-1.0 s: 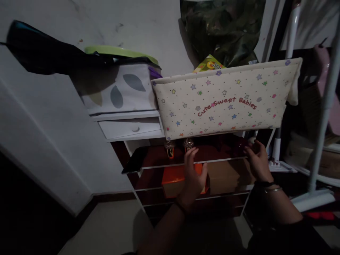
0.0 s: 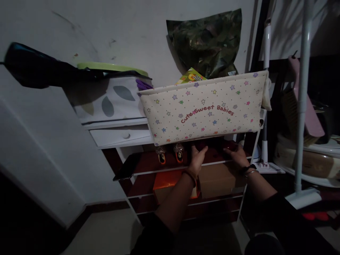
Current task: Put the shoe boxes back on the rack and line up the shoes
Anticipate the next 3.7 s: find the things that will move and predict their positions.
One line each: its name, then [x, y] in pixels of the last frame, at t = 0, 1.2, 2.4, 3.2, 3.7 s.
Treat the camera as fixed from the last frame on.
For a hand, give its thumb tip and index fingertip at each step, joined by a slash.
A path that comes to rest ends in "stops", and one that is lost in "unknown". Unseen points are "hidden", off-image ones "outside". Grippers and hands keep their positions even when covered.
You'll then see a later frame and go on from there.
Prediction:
dark red shoe: [227, 147] [211, 147] stops
left hand: [206, 146]/[198, 142] [204, 151]/[196, 148] [203, 152]/[195, 147] [202, 157]/[191, 150] [184, 212]/[180, 195]
right hand: [223, 148]/[230, 144] [206, 151]/[211, 141] [204, 149]/[209, 139] [206, 151]/[214, 141] [203, 207]/[205, 195]

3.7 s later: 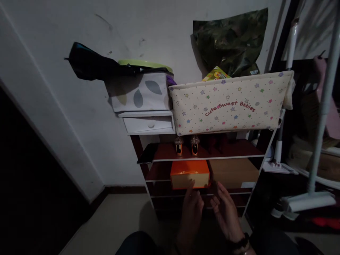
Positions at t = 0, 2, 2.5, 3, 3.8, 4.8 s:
gold glitter high-heeled shoe: [179, 145] [179, 145] [179, 145] [179, 145] [186, 143] [189, 150]
gold glitter high-heeled shoe: [195, 145] [195, 145] [195, 145] [195, 145] [205, 144] [210, 146]
dark red shoe: [211, 144] [211, 144] [212, 143] hidden hidden [232, 146]
dark red shoe: [222, 142] [240, 145] hidden hidden [243, 145] [243, 145]
right hand: [218, 191]/[219, 183] [244, 148]/[244, 139] [217, 148]/[207, 141] [235, 143]/[238, 141] [209, 143]/[205, 139] [199, 198]/[194, 182]

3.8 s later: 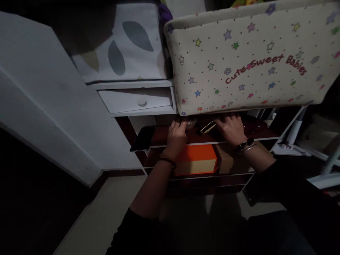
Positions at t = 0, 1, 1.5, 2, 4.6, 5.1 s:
gold glitter high-heeled shoe: [189, 125] [192, 133] stops
orange shoe box: [195, 159] [193, 160] [192, 189] [201, 210] [188, 160] [188, 160]
right hand: [217, 125]/[213, 119] [206, 185]/[201, 170] [202, 221]/[194, 206] [230, 247]/[244, 208] [247, 196]/[244, 196] [227, 192]/[233, 202]

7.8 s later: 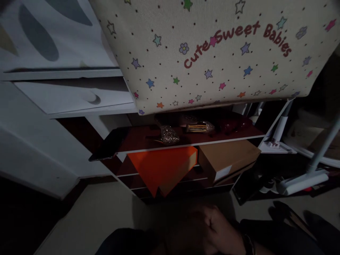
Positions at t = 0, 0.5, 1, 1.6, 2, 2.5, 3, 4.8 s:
right hand: [196, 223]/[193, 225] [201, 219]/[203, 224] [221, 201]/[214, 196] [259, 159]/[259, 148] [256, 165]/[257, 152] [247, 169]/[254, 154] [230, 179]/[238, 160] unknown

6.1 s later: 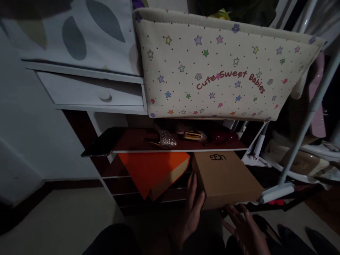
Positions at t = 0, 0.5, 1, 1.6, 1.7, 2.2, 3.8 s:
orange shoe box: [155, 172] [155, 172] [155, 172] [155, 172] [155, 172] [155, 172] [156, 220]
brown UGG shoe box: [225, 178] [218, 171] [215, 166] [213, 166] [213, 166] [218, 168] [218, 168]
left hand: [200, 191]/[194, 174] [206, 193]/[194, 175] [199, 175]/[192, 164] [193, 171]/[190, 163] [193, 171]/[189, 163] [188, 201]/[187, 195] [122, 240]/[120, 216]
right hand: [246, 208]/[238, 198] [242, 187]/[247, 180] [230, 179]/[234, 169] [226, 182]/[234, 168] [226, 182]/[234, 168] [235, 192]/[252, 180] [192, 227]/[195, 217]

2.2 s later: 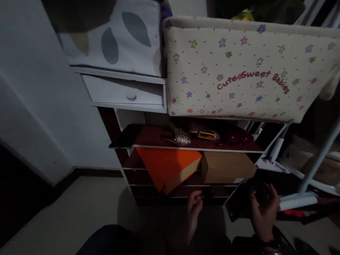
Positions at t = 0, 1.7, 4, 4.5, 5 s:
gold glitter high-heeled shoe: [181, 137] [181, 137] [173, 129] [171, 128] [168, 127]
gold glitter high-heeled shoe: [208, 135] [208, 135] [200, 135] [193, 130] [188, 129]
orange shoe box: [170, 166] [169, 213] [173, 166] stops
left hand: [199, 197]/[198, 191] [142, 222]/[139, 203] [176, 134]/[176, 125] unknown
right hand: [249, 194]/[268, 184] [204, 221]/[206, 213] [201, 129]/[207, 125] [186, 133]/[199, 122] [188, 138]/[198, 125]

